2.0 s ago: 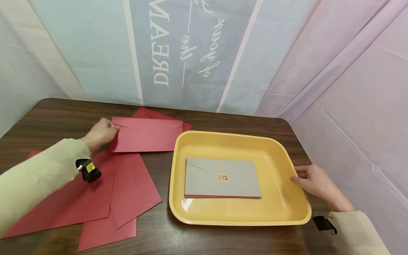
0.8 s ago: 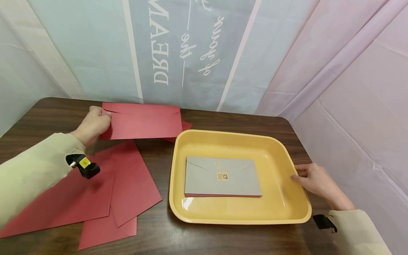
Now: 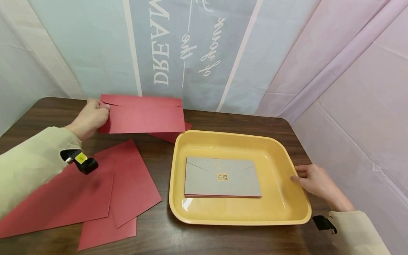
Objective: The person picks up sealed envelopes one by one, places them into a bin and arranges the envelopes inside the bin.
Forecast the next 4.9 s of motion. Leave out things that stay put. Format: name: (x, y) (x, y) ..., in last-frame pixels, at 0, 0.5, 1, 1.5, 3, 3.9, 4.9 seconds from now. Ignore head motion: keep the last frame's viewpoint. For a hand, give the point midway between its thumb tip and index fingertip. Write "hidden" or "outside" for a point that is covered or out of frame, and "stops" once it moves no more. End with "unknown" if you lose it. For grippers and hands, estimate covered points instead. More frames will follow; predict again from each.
red envelope: (142, 114) (154, 122) (166, 129) (183, 140) (222, 166) (224, 173) (222, 175)
left hand: (109, 107) (119, 111) (132, 117) (152, 125) (195, 146) (200, 155) (196, 159)

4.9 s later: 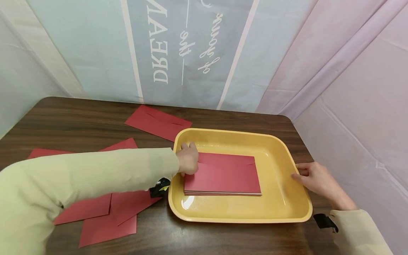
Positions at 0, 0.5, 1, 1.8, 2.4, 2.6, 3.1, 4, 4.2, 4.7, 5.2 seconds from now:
left hand: (196, 157) (196, 161) (198, 143) (163, 129) (156, 127) (156, 125) (152, 126) (148, 133) (145, 128) (138, 120) (138, 122)

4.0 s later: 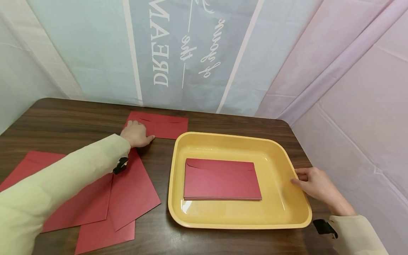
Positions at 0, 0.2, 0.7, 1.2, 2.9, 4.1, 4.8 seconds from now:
red envelope: (157, 125) (157, 126) (158, 125) (158, 125) hidden hidden (166, 128)
left hand: (148, 136) (145, 131) (138, 123) (137, 125) unknown

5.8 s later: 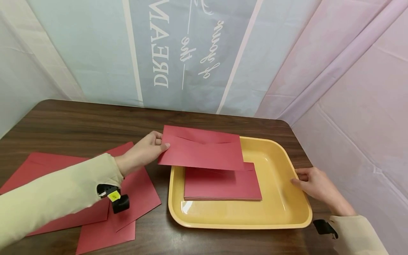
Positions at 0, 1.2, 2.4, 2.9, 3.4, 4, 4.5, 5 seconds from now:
red envelope: (202, 148) (222, 170) (223, 177) stops
left hand: (170, 143) (196, 161) (196, 162) (193, 166) (194, 169) (193, 158) (167, 144) (151, 145)

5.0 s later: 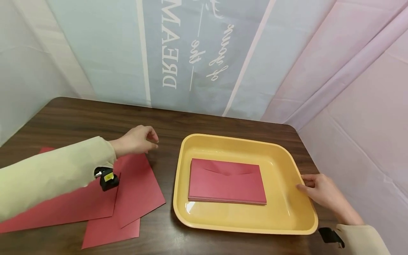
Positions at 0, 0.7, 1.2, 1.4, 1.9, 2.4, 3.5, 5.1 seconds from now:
red envelope: (133, 182) (134, 181) (134, 180) (135, 178) (139, 167) (141, 163) (139, 158) hidden
left hand: (158, 145) (142, 159) (138, 162) (137, 160) (132, 156) (129, 155) (120, 149) unknown

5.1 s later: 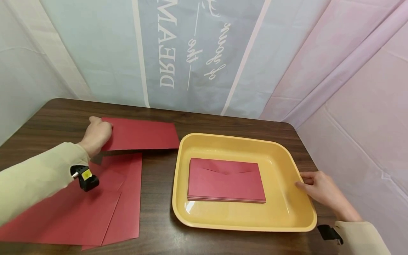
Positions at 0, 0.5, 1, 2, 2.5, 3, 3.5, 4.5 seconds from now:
red envelope: hidden hidden (152, 131) (179, 154) (198, 168) (215, 171) (226, 174) (229, 177)

